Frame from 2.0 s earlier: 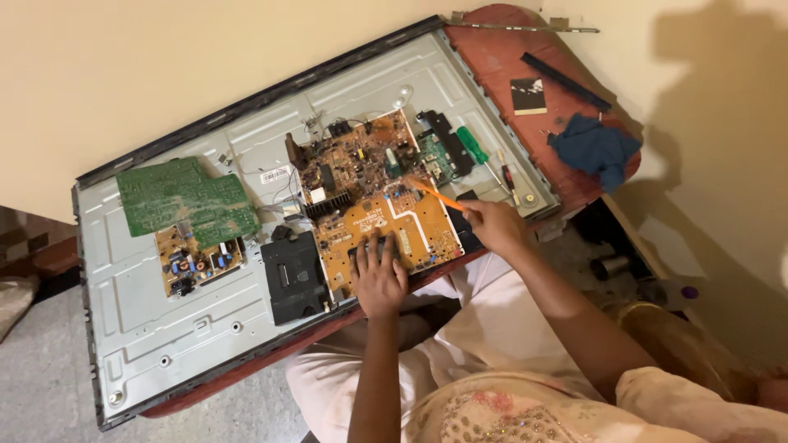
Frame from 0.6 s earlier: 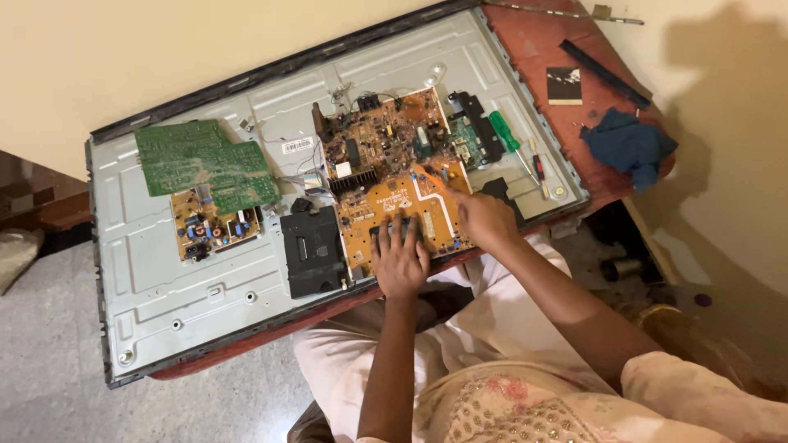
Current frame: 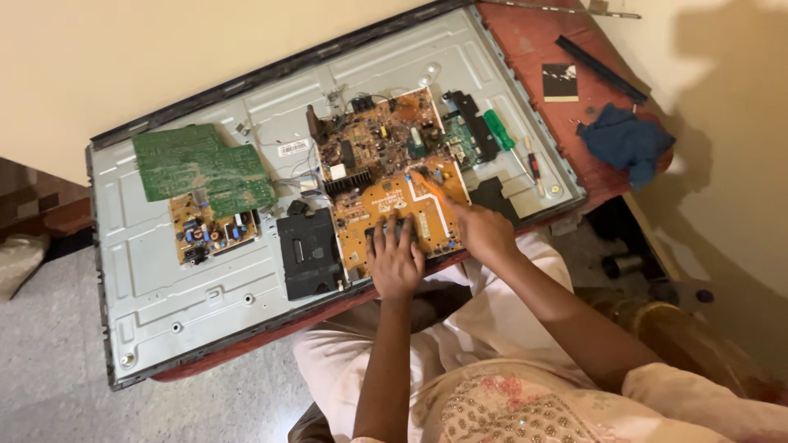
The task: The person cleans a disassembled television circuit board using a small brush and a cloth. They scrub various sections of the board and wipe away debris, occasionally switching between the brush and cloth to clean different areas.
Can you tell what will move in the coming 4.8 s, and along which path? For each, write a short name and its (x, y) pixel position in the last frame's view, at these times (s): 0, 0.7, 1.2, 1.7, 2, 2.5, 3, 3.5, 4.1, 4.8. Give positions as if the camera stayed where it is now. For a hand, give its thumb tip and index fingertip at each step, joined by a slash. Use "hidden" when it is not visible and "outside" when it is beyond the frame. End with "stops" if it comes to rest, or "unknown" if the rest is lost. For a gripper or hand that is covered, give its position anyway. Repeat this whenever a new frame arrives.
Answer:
orange toothbrush: (445, 198) (425, 223) (432, 198) (448, 196) (428, 215) (452, 193) (462, 203) (488, 205) (449, 170) (490, 185)
right hand: (463, 220)/(447, 197) (448, 238)/(431, 223) (455, 216)/(439, 200) (466, 217)/(451, 201) (443, 233)/(426, 217) (474, 210)/(459, 195) (481, 220)/(466, 207) (507, 221)/(492, 204) (472, 172)/(462, 166) (515, 196)/(503, 186)

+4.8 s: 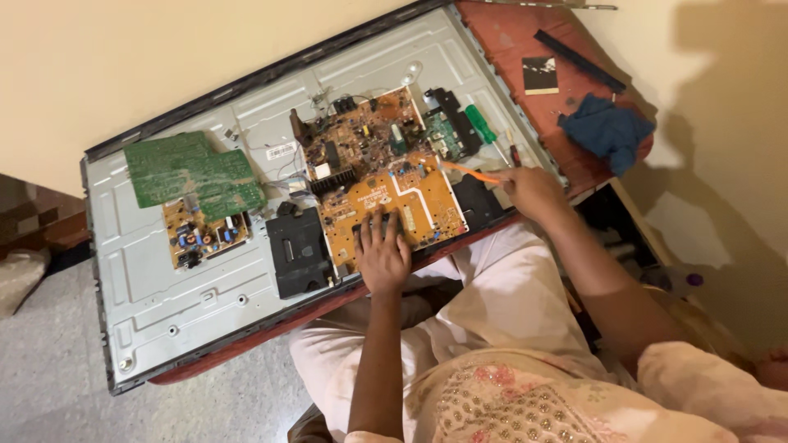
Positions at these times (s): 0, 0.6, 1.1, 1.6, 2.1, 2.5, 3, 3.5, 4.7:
orange toothbrush: (475, 174) (415, 203) (397, 219) (333, 208) (335, 227) (325, 219) (331, 240) (348, 226) (327, 243)
left hand: (399, 236)/(393, 210) (404, 234)/(376, 205) (390, 222)/(375, 205) (341, 218)/(347, 206) (336, 246)/(328, 237) (319, 241)/(315, 230) (328, 252)/(323, 254) (344, 238)/(337, 238) (322, 258)/(320, 260)
right hand: (501, 183)/(489, 174) (438, 211)/(426, 201) (403, 235)/(393, 213) (401, 238)/(390, 227) (404, 238)/(395, 228) (403, 239)/(392, 229) stops

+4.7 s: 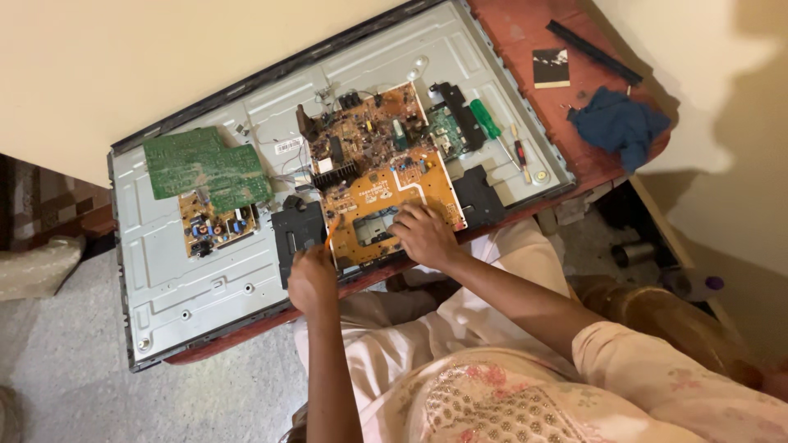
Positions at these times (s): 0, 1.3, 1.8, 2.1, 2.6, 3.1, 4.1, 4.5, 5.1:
orange toothbrush: (330, 235) (329, 225) (322, 226) (346, 223) (324, 228) (324, 232) (335, 230) (360, 237) (378, 220)
left hand: (324, 250)/(323, 251) (323, 232)/(323, 232) (320, 237)/(318, 237) (344, 237)/(339, 242) (320, 245)/(316, 248) (314, 242)/(316, 246) (332, 242)/(329, 242) (358, 241)/(355, 238) (363, 234)/(361, 238)

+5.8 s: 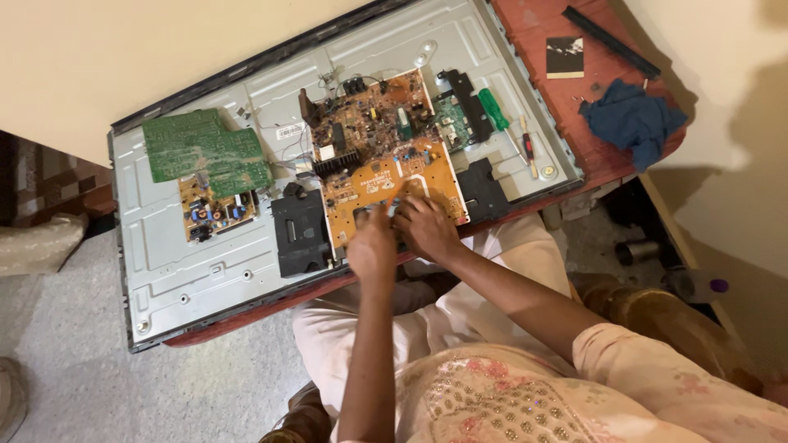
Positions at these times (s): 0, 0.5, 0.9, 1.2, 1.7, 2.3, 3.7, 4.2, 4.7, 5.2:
orange toothbrush: (392, 207) (393, 204) (334, 223) (369, 206) (322, 217) (323, 235) (375, 211) (312, 223) (337, 219) (357, 215)
left hand: (380, 217)/(380, 212) (385, 218)/(381, 212) (333, 234)/(328, 231) (365, 219)/(362, 219) (318, 238)/(317, 238) (324, 251)/(321, 251) (373, 227)/(366, 223) (310, 236)/(311, 238) (331, 230)/(331, 232) (354, 231)/(349, 219)

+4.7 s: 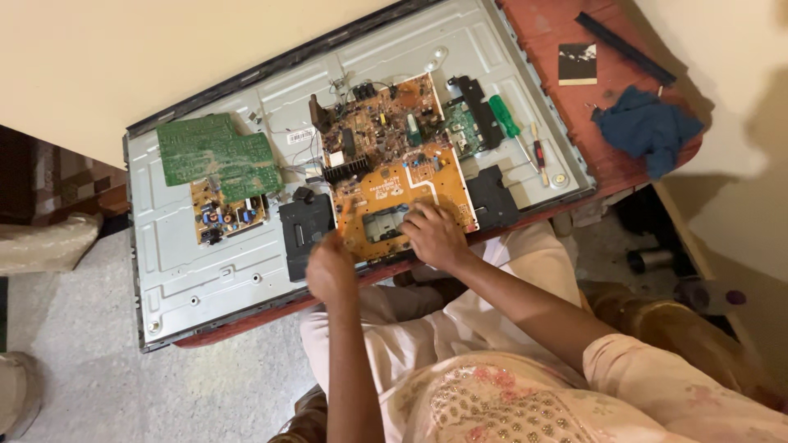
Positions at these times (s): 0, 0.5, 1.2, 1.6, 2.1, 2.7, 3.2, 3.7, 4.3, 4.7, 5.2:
orange toothbrush: (342, 225) (363, 221) (390, 180) (441, 195) (452, 180) (455, 201) (442, 177) (484, 196) (458, 184) (434, 191) (447, 178)
left hand: (337, 236)/(337, 239) (359, 237)/(354, 225) (379, 196)/(387, 201) (399, 225)/(394, 216) (404, 228)/(396, 216) (400, 225)/(392, 213) stops
right hand: (411, 236)/(403, 227) (409, 233)/(404, 225) (417, 198)/(406, 185) (464, 211)/(458, 194) (474, 197)/(466, 181) (488, 212)/(475, 198) (472, 202)/(457, 186) (505, 211)/(498, 195) (483, 199)/(477, 185) (454, 203)/(447, 190) (475, 195)/(467, 179)

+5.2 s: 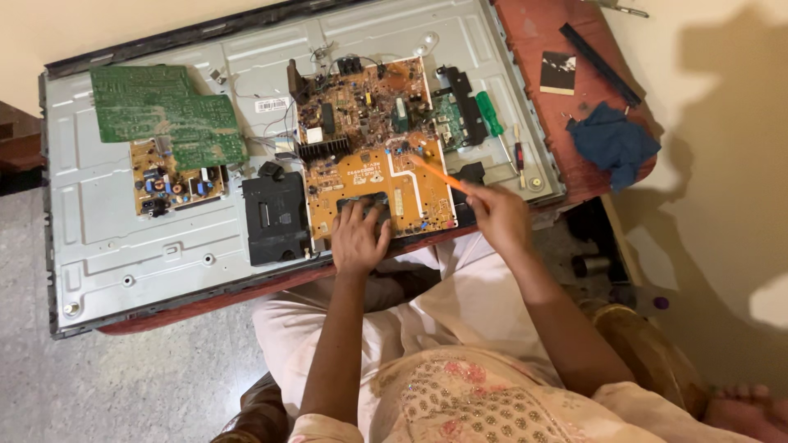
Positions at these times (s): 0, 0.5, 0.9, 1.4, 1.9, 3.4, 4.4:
orange toothbrush: (446, 177) (436, 161) (432, 162) (456, 156) (459, 169) (439, 204) (403, 178)
right hand: (472, 197)/(466, 180) (461, 176)/(455, 161) (455, 180)/(450, 166) (474, 182)/(469, 163) (474, 193)/(466, 171) (462, 227)/(452, 209) (430, 195)/(412, 178)

